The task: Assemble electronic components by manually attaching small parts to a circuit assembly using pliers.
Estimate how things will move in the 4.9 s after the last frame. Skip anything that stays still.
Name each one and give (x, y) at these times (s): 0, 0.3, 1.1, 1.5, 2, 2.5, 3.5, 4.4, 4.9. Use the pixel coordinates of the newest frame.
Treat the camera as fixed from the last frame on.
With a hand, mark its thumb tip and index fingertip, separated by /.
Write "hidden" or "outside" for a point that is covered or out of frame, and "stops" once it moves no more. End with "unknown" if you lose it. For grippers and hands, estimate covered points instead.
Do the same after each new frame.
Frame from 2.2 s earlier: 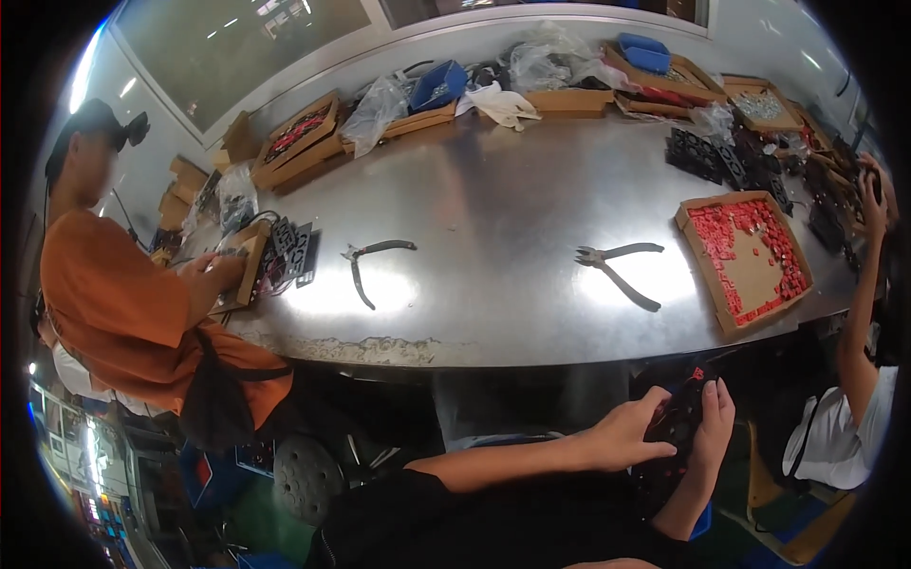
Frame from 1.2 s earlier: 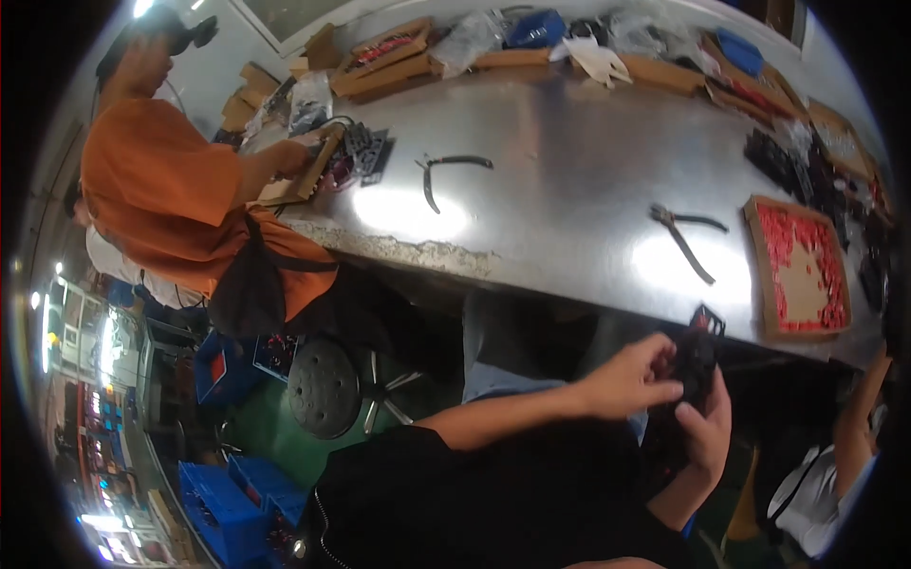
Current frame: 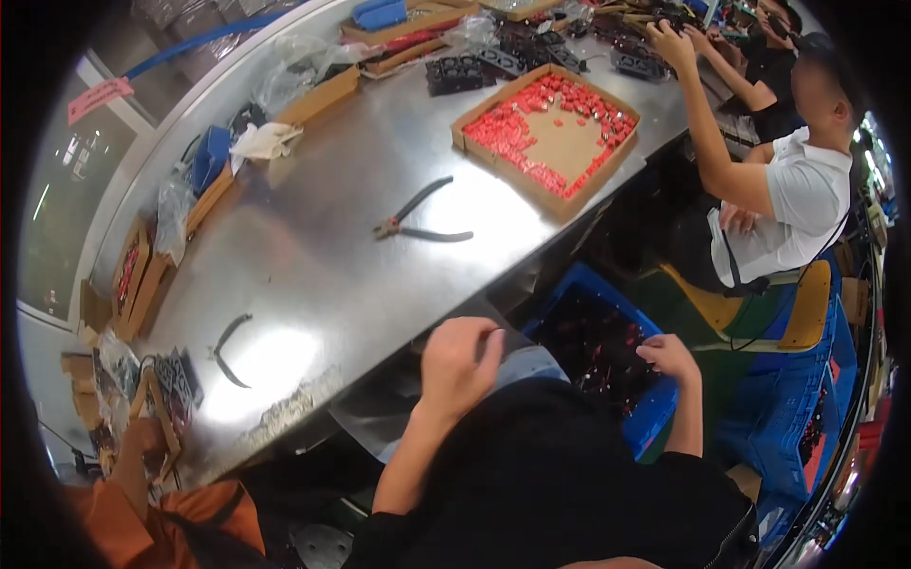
black plastic panel with wires: hidden hidden (593, 15) (492, 134) (399, 259) (422, 246) (316, 328) (381, 304) (391, 312)
left hand: (502, 334)/(495, 328) (398, 305)/(388, 301) (422, 302)/(414, 298) (398, 216)/(381, 188) (438, 282)/(366, 224) (447, 256)/(410, 202) (314, 341)/(344, 310) (377, 312)/(415, 289) (369, 295)/(414, 306)
right hand: (645, 355)/(645, 348) (630, 168)/(628, 172) (605, 29)/(608, 29) (493, 162)/(474, 147) (413, 282)/(388, 274) (440, 264)/(414, 257) (587, 106)/(593, 103) (409, 277)/(398, 257) (411, 286)/(403, 266)

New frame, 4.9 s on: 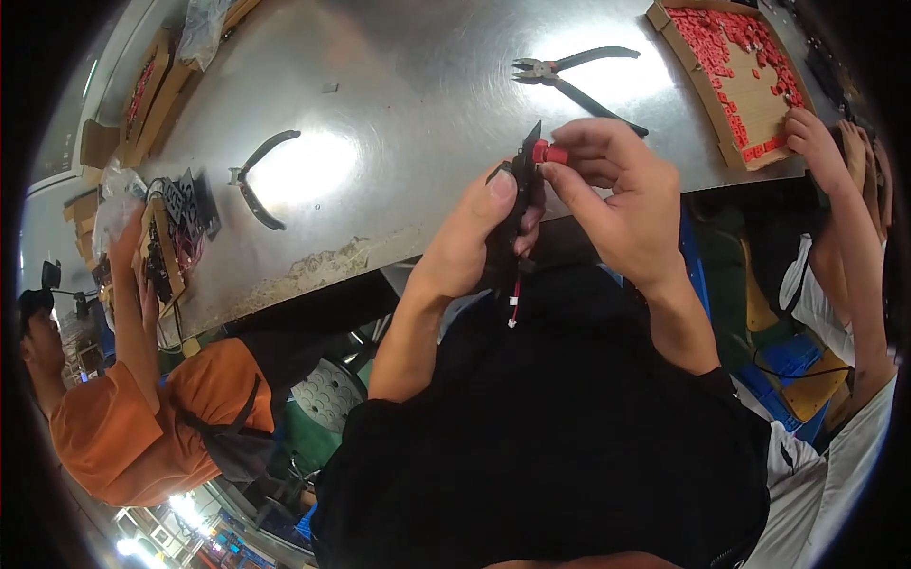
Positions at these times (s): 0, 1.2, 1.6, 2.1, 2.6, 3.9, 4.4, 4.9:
black plastic panel with wires: (518, 192) (513, 198) (537, 177) (547, 185) (552, 187) (553, 191) (553, 198) (551, 179)
small red switch: (551, 154) (551, 163) (543, 162) (549, 168) (551, 163) hidden (562, 179) (554, 162)
left hand: (500, 163)/(544, 190) (541, 145)/(529, 205) (573, 194)/(502, 199) (580, 200)/(513, 209) (572, 211)/(507, 188) (560, 222)/(522, 177) (555, 225)/(524, 185) (570, 204)/(522, 167)
right hand: (556, 169)/(555, 139) (550, 168)/(572, 146) (563, 184)/(591, 153) (560, 192)/(589, 149) (568, 180)/(599, 135) (578, 178)/(567, 157) (579, 183)/(566, 164) (684, 132)/(683, 121)

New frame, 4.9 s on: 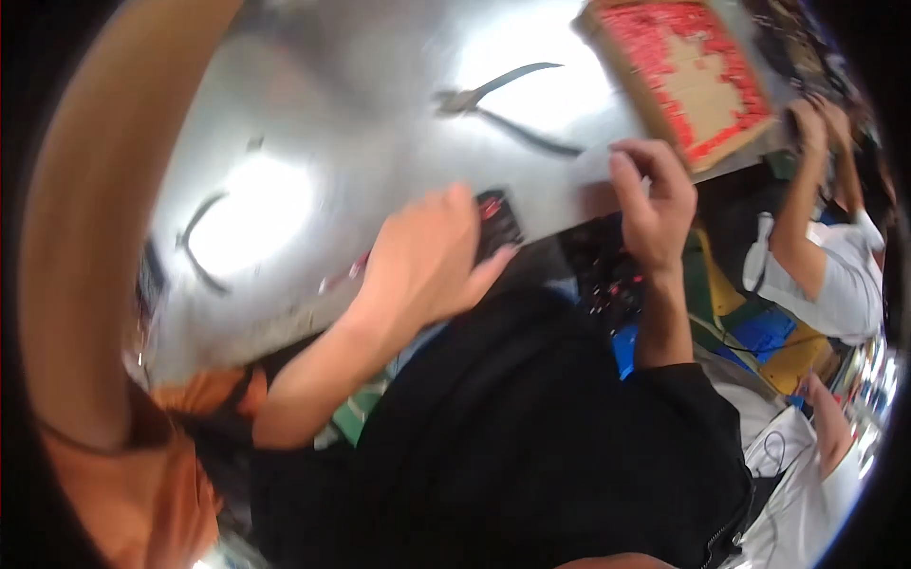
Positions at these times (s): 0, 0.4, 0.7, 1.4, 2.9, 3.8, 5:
black plastic panel with wires: (488, 228) (480, 243) (442, 232) (480, 226) (492, 226) stops
black-handled pliers with orange trim: (475, 101) (475, 101) (475, 101) (475, 101) (475, 101) (554, 90) (510, 220)
small red switch: (490, 209) (487, 224) (445, 216) (484, 205) (492, 208) (501, 203) (497, 200)
small red plastic piece: hidden hidden hidden (575, 200) (490, 206) hidden hidden
left hand: (510, 251)/(457, 219) (504, 265)/(450, 231) (470, 256)/(421, 217) (500, 249)/(452, 214) (504, 253)/(457, 218) (517, 253)/(458, 211) (514, 243)/(460, 210)
right hand: (629, 157)/(628, 144) (709, 81)/(706, 69) (690, 67)/(690, 64) (581, 211)/(578, 193) (532, 224)/(510, 207) (564, 11)/(533, 3) (731, 193)/(647, 97)

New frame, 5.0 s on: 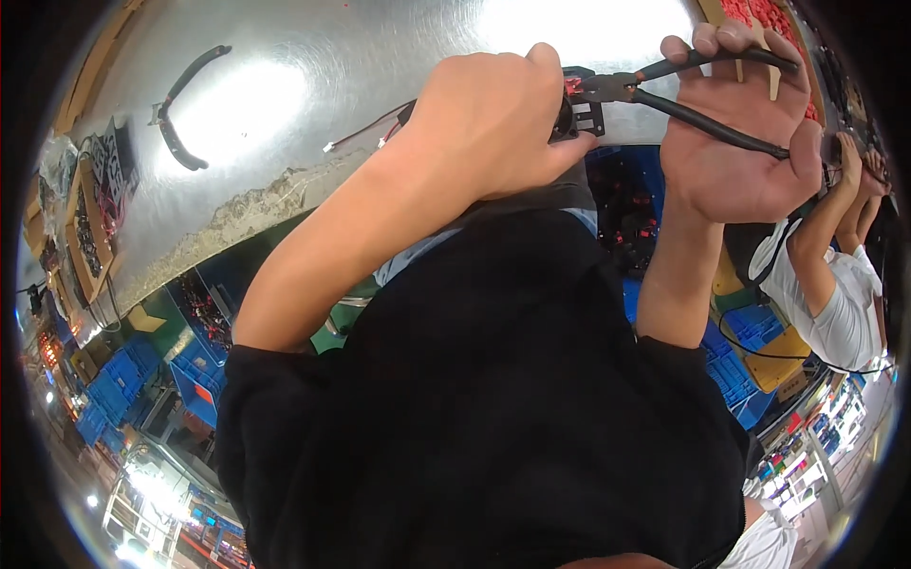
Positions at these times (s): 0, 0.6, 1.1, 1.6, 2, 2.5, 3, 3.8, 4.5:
black plastic panel with wires: (568, 111) (568, 111) (571, 111) (510, 81) (563, 106) (571, 108) (572, 112) (561, 131) (573, 107)
black-handled pliers with orange trim: (635, 87) (628, 88) (643, 93) (487, 64) (666, 30) (640, 46) (600, 33) (636, 34) (638, 46)
left hand: (584, 137)/(525, 87) (584, 136)/(523, 84) (577, 141)/(533, 87) (573, 138)/(542, 91) (572, 138)/(515, 83) (580, 139)/(523, 85) (571, 139)/(528, 88) (579, 144)/(563, 90) (582, 137)/(524, 80)
right hand: (829, 152)/(777, 38) (834, 176)/(786, 47) (791, 181)/(722, 69) outside unknown

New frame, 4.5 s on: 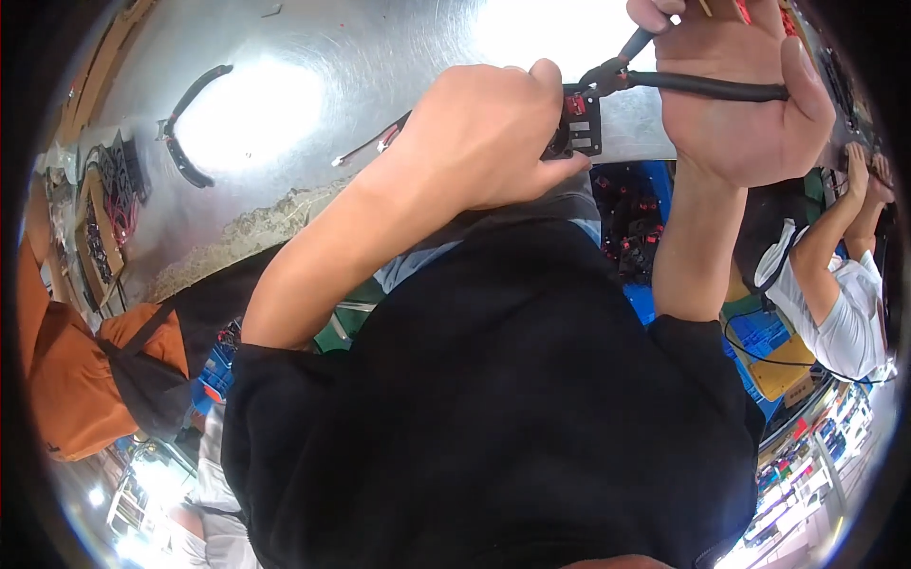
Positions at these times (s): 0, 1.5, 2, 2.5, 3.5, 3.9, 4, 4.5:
black-handled pliers with orange trim: (626, 73) (573, 114) (568, 90) (566, 49) (536, 67) (513, 56) (508, 61) (570, 81)
left hand: (578, 156)/(519, 99) (582, 150)/(525, 103) (588, 151)/(533, 108) (585, 144)/(532, 106) (587, 150)/(536, 106) (582, 146)/(530, 104) (581, 148)/(529, 106) (572, 150)/(539, 115)

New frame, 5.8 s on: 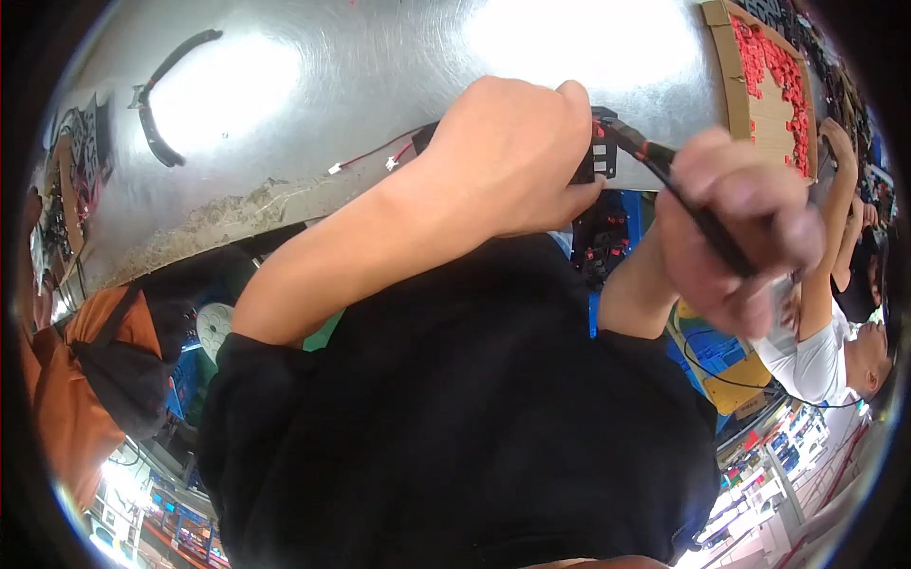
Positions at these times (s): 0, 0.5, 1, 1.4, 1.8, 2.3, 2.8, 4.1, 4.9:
black plastic panel with wires: (595, 149) (570, 143) (673, 276) hidden hidden hidden hidden hidden hidden
black plastic panel with wires: hidden hidden (800, 31) (800, 31) (758, 9) hidden (703, 61) (666, 157) (594, 154)
black-handled pliers with orange trim: (642, 148) (638, 50) stops
small red switch: (598, 129) (585, 124) (712, 253) hidden hidden hidden hidden hidden hidden
left hand: (591, 179)/(550, 125) (561, 183)/(545, 129) (641, 302)/(686, 243) (549, 166)/(551, 146) (485, 156)/(479, 138) (708, 167)/(831, 78) (677, 179)/outside (646, 214)/(656, 120) (597, 199)/(602, 134)
right hand: (771, 312)/(782, 264) (731, 83)/(745, 85) (688, 270)/(693, 244) (783, 180)/(785, 177) (772, 2)/(779, 10) unknown

